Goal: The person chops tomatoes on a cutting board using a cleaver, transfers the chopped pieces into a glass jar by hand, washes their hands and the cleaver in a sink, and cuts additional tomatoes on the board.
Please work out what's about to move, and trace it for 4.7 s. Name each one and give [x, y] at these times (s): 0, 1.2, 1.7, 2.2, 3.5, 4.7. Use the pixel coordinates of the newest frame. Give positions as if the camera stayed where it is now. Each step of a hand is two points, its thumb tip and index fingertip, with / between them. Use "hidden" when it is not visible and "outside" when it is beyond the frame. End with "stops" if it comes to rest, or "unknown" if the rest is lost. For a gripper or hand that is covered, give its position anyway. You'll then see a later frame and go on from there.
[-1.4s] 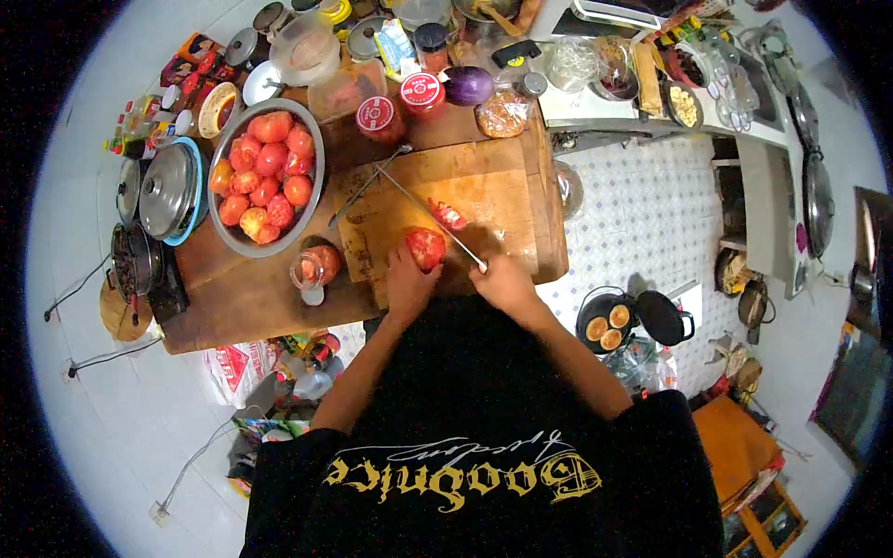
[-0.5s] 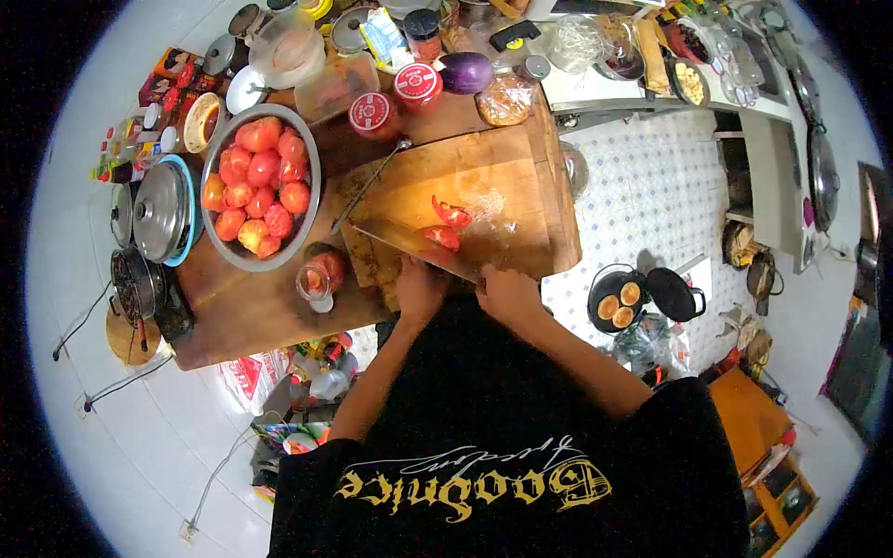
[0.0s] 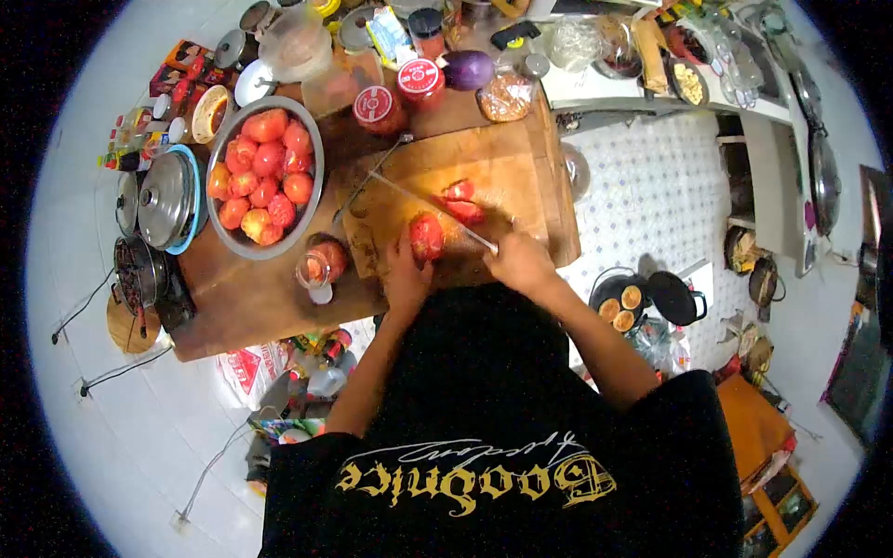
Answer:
steel cleaver: [433, 209] [400, 213] [421, 240] [416, 231] [412, 237] [407, 242]
left hand: [431, 261]/[405, 226] [432, 255]/[410, 230] [439, 256]/[417, 244] [436, 254]/[417, 243] [423, 257]/[415, 254] [413, 257]/[409, 250]
right hand: [489, 254]/[496, 248] [456, 246]/[465, 242] [483, 272]/[490, 264] [479, 268]/[486, 261] [473, 264]/[478, 254] [451, 284]/[457, 273]

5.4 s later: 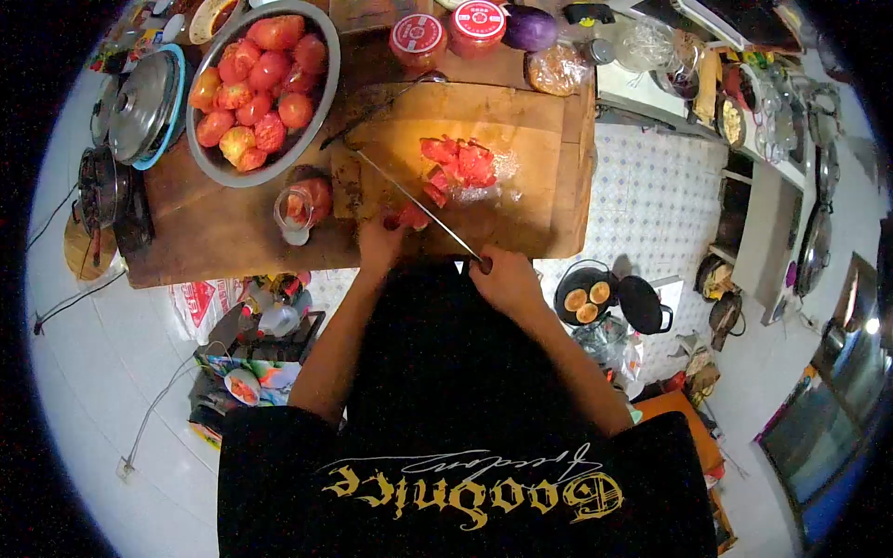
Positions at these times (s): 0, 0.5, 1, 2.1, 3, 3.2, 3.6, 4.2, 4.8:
steel cleaver: [419, 205] [415, 210] [411, 175] [411, 175] [522, 187] [534, 198] [530, 202] [532, 179] [500, 173]
peeled red tomato: [416, 216] [418, 209] [418, 208] [400, 201] stops
left hand: [408, 223]/[397, 217] [415, 220]/[415, 230] [421, 220]/[409, 222] [376, 189]/[370, 179] [477, 179]/[474, 150] [483, 199]/[477, 185] [495, 207]/[494, 198] stops
right hand: [472, 266]/[483, 263] [449, 272]/[460, 271] [443, 242]/[450, 235] [452, 241]/[463, 232] [522, 259]/[528, 260] [530, 271]/[535, 269] [528, 277]/[532, 280] [530, 248]/[530, 250] [503, 243]/[509, 253]

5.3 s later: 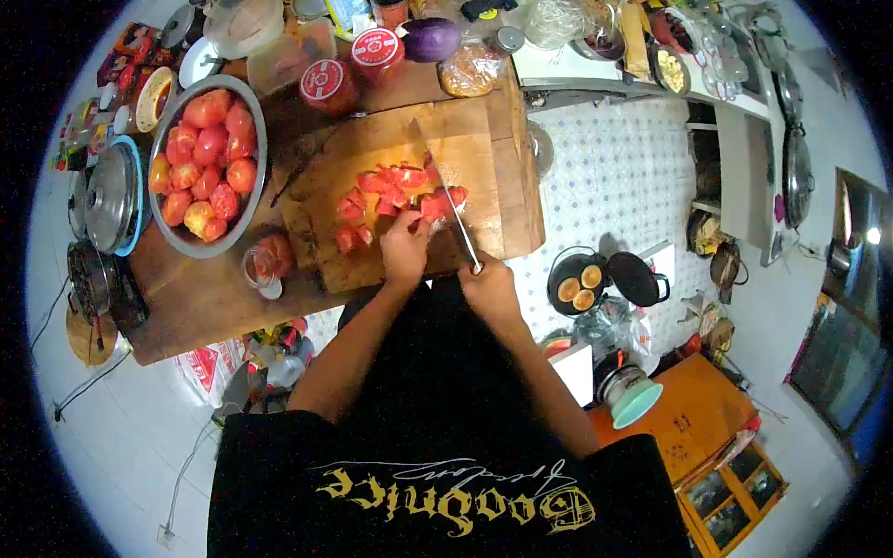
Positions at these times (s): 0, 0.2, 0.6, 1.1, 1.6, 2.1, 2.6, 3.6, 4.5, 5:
steel cleaver: [445, 193] [452, 196] [455, 185] [442, 187] [450, 176] [438, 206] [425, 200] [421, 177] [407, 152] [415, 137]
bunch of tomato slices: [412, 190] [411, 190] [407, 187] [419, 185] [421, 188] [413, 204] [415, 199] [414, 199] [426, 191] [432, 196]
left hand: [425, 220]/[420, 217] [429, 215]/[428, 211] [422, 215]/[418, 214] [410, 185]/[408, 168] [408, 189]/[404, 175] [412, 236]/[403, 226] [414, 227]/[409, 221] [373, 187]/[369, 172] [397, 181]/[396, 179] [402, 192]/[399, 181]
right hand: [465, 265]/[471, 265] [464, 268]/[469, 267] [463, 261]/[468, 255] [453, 262]/[461, 259] [459, 247]/[464, 245] [452, 280]/[459, 281] [440, 267]/[446, 259] [439, 249]/[449, 250] [427, 217]/[437, 220] [430, 213]/[438, 208]

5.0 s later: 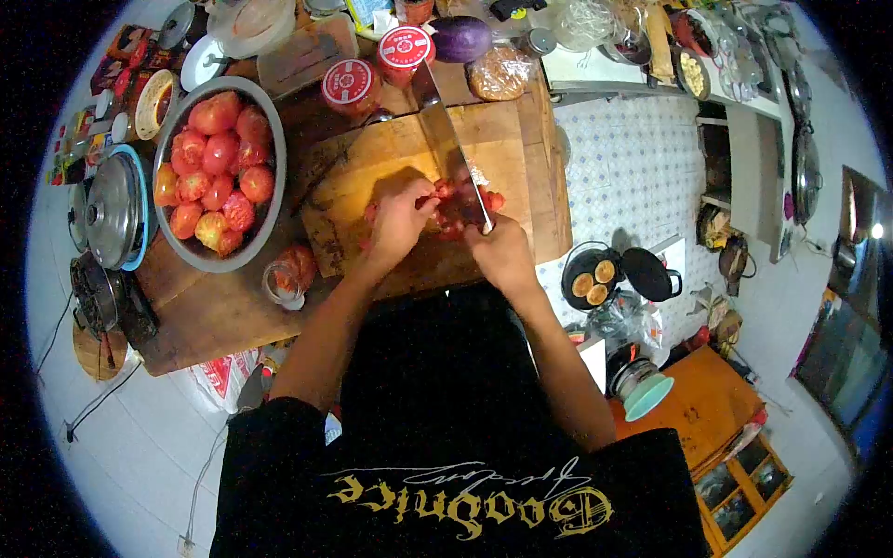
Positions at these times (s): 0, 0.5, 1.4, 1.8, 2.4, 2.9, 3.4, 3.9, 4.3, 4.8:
steel cleaver: [451, 146] [431, 157] [429, 232] [432, 222] [424, 220] [407, 235] [370, 238] [370, 224] [479, 213] [467, 231]
peeled red tomato: hidden hidden [379, 241] [388, 239] [392, 229] [381, 242] [374, 248] [370, 257] [386, 241] [412, 224]
left hand: [435, 202]/[431, 190] [430, 198]/[428, 194] [372, 256]/[352, 215] [392, 256]/[377, 211] [390, 242]/[374, 216] [384, 247]/[372, 243] [371, 254]/[366, 248] [370, 252]/[365, 247] [388, 246]/[370, 205] [409, 239]/[387, 199]
right hand: [470, 227]/[475, 220] [455, 229]/[463, 226] [444, 299]/[450, 313] [435, 288]/[439, 302] [438, 285]/[442, 297] [438, 306]/[451, 309] [412, 298]/[421, 291] [410, 277]/[419, 273] [488, 290]/[486, 292] [487, 302]/[493, 307]

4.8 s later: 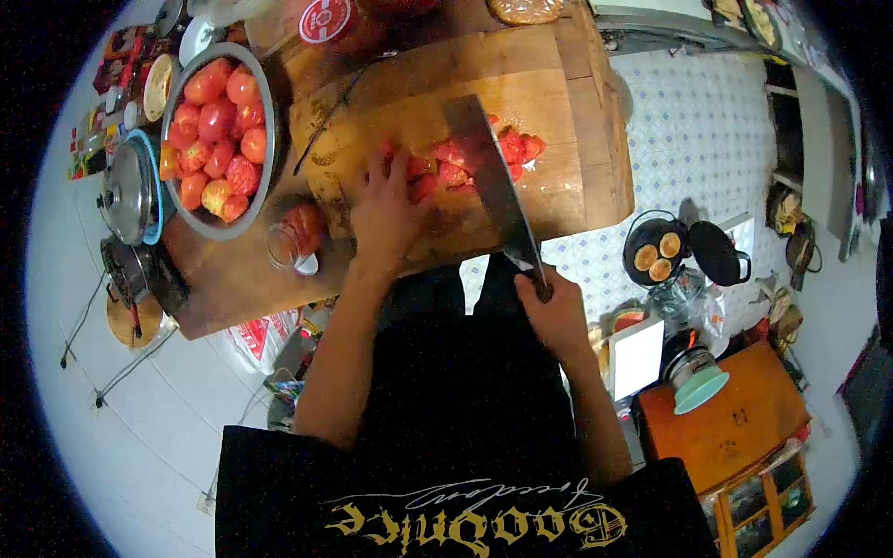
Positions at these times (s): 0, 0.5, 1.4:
steel cleaver: [495, 184] [449, 180] [460, 167]
peeled red tomato: [423, 176] [406, 188] [410, 186]
left hand: [424, 195]/[394, 147] [393, 214]/[394, 147] [406, 211]/[388, 167]
right hand: [518, 277]/[528, 283] [460, 269]/[468, 269] [466, 249]/[476, 258]

